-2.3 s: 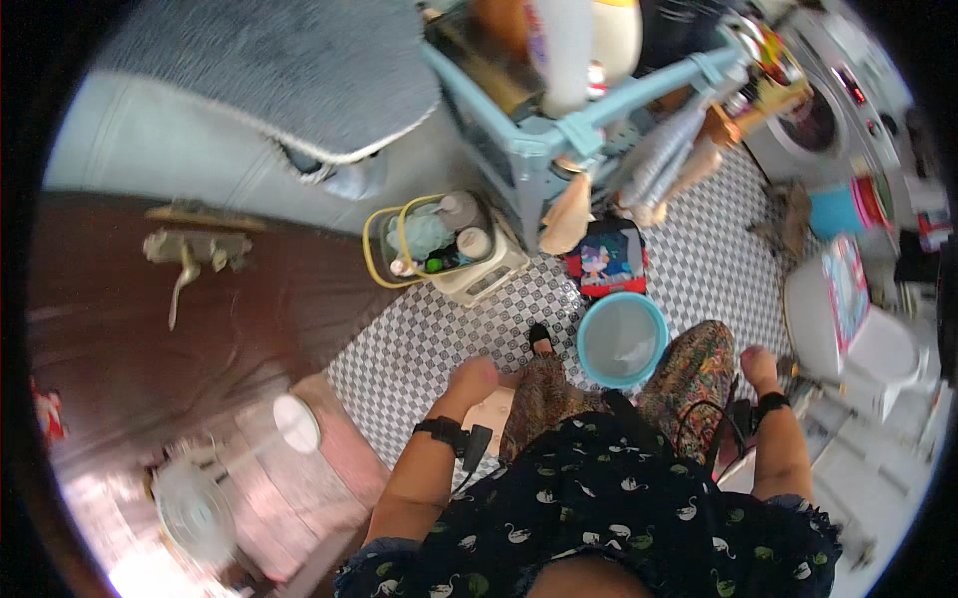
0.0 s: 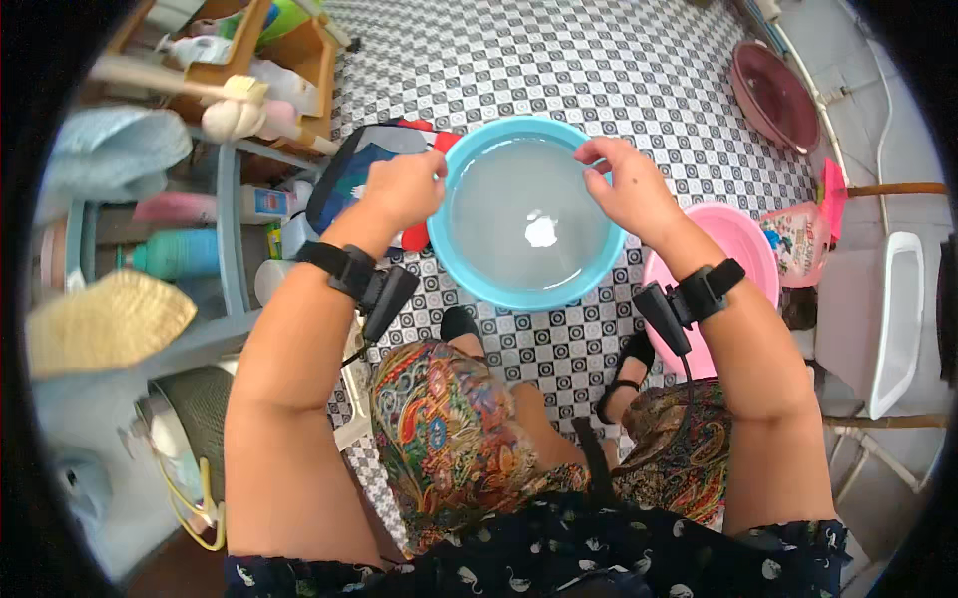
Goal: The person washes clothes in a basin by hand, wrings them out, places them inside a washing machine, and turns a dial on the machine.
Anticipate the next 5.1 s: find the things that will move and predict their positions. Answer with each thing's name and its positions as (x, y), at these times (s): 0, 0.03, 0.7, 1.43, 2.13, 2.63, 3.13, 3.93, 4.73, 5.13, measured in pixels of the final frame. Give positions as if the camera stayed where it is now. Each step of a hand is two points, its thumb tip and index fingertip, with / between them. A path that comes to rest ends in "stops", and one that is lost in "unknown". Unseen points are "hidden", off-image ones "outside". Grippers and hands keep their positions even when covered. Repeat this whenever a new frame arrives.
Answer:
navy and red cartoon backpack: (374, 173) (374, 173) (374, 173) (366, 184) (305, 187) (266, 172) (164, 53) (484, 165) (494, 194) (488, 197)
left hand: (426, 187)/(424, 182) (433, 191)/(432, 185) (357, 284)/(352, 276) (326, 183)/(328, 181) (256, 152)/(256, 149) (125, 119)/(128, 111) unknown
right hand: (594, 177)/(585, 160) (588, 177)/(579, 160) (698, 254)/(697, 225) (712, 321)/(705, 311) (698, 345)/(688, 331) (668, 319)/(655, 306) (726, 343)/(716, 310) (652, 316)/(658, 270) (529, 281)/(534, 209) (510, 274)/(517, 226)

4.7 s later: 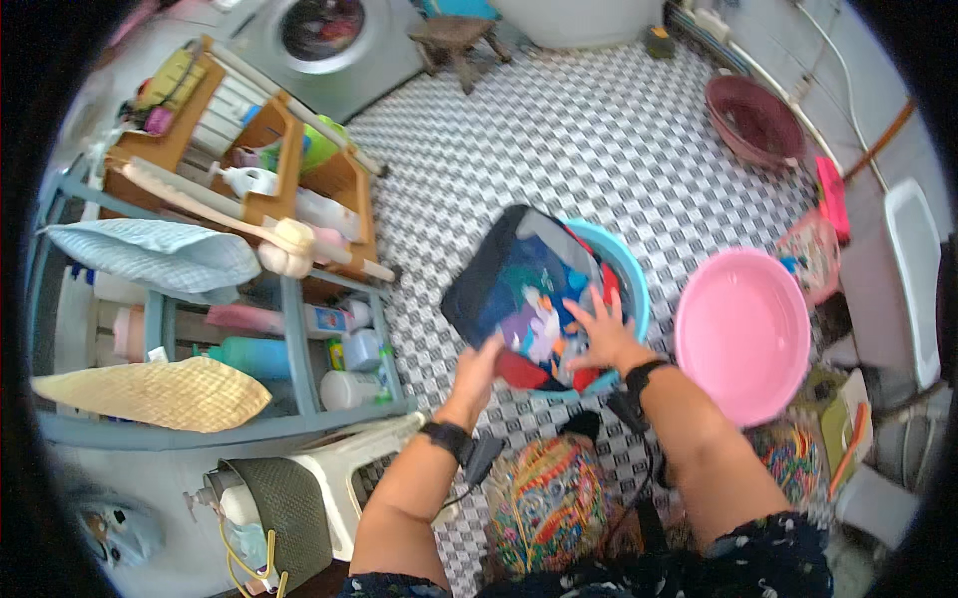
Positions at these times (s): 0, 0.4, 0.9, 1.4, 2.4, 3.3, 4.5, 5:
navy and red cartoon backpack: (531, 299) (528, 302) (533, 307) (534, 294) (542, 297) (551, 319) (548, 320) (549, 312)
left hand: (500, 334)/(508, 340) (501, 388)/(498, 341) (506, 386)/(506, 351) (516, 361)/(513, 330) (525, 316)/(506, 281) (541, 387)/(565, 340) (549, 364)/(572, 342) (545, 365)/(566, 345)
right hand: (574, 370)/(568, 305) (558, 367)/(558, 323) (558, 361)/(564, 331) (562, 350)/(560, 321) (560, 354)/(561, 326) (586, 372)/(564, 321) (596, 341)/(573, 312) (594, 348)/(568, 312)

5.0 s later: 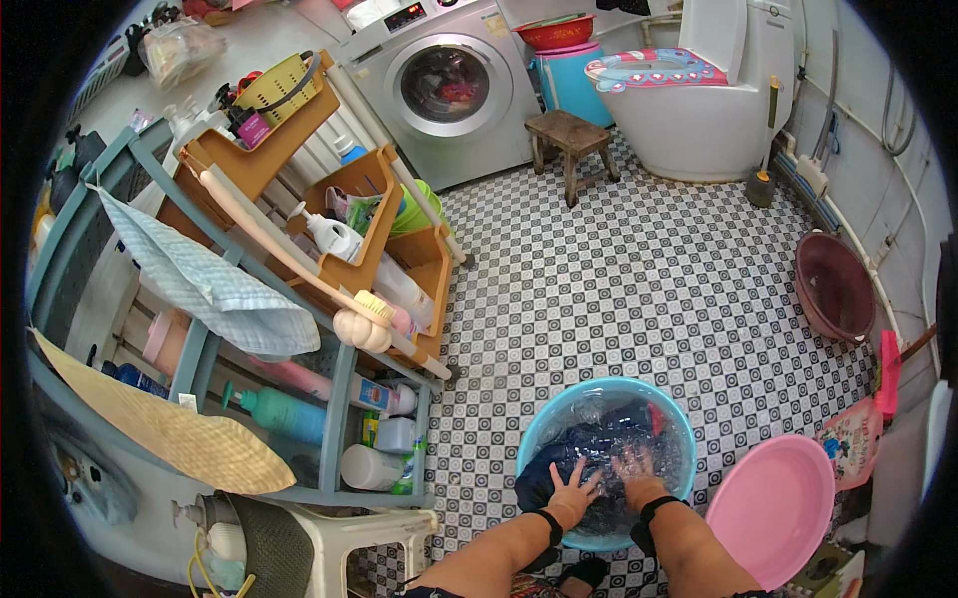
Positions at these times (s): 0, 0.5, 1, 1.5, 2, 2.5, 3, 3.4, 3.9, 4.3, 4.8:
navy and red cartoon backpack: (596, 456) (603, 456) (601, 450) (611, 457) (616, 439) (616, 453) (608, 458) (601, 452) (601, 445) (605, 440) (606, 460)
left hand: (576, 506)/(603, 491) (575, 502)/(604, 489) (574, 498)/(606, 481) (572, 499)/(589, 465) (579, 476)/(548, 426) (596, 504)/(578, 432) (594, 523)/(610, 474) (589, 522)/(604, 476) (583, 514)/(601, 474) (582, 512)/(605, 470) (547, 455)/(548, 413)
right hand: (628, 500)/(614, 460) (641, 455)/(658, 424) (637, 444)/(667, 419) (654, 458)/(672, 428) (644, 465)/(652, 410) (636, 493)/(635, 460) (622, 526)/(632, 487) (626, 518)/(624, 490) (624, 511)/(623, 499) (624, 512)/(627, 486) (645, 444)/(655, 426)

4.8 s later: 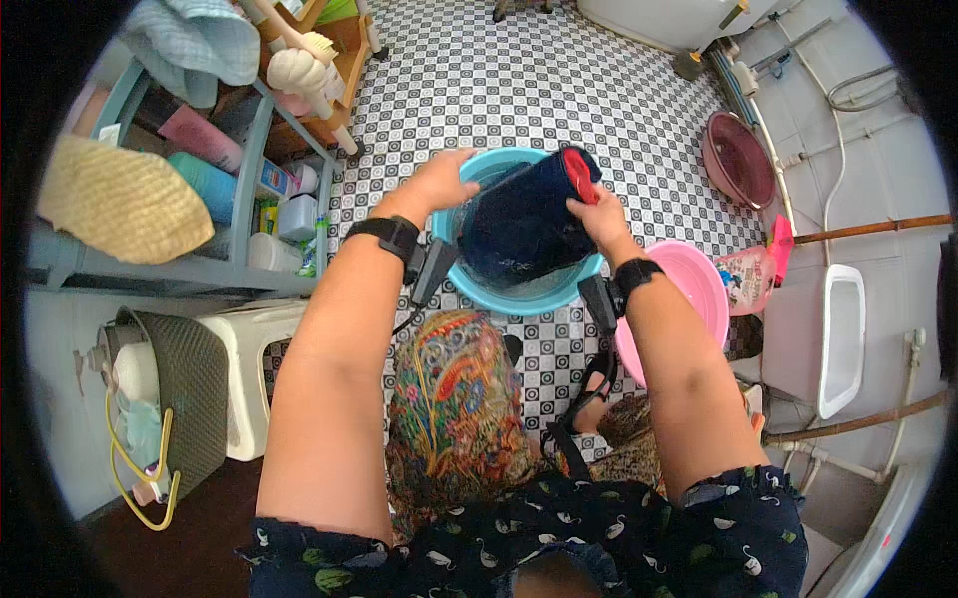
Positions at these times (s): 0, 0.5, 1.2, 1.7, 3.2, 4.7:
navy and red cartoon backpack: (527, 218) (557, 169) (645, 131) (840, 245) (696, 319) (763, 273)
light blue plastic basin: (518, 232) (518, 232) (518, 232) (518, 232) (518, 232) (656, 217)
left hand: (480, 193)/(481, 154) (507, 111)/(484, 82) (474, 152)/(452, 124) (617, 175)/(591, 123) (342, 222)/(328, 186) (452, 147)/(478, 163)
right hand: (567, 204)/(575, 192) (579, 131)/(589, 110) (755, 63)/(754, 35) unknown

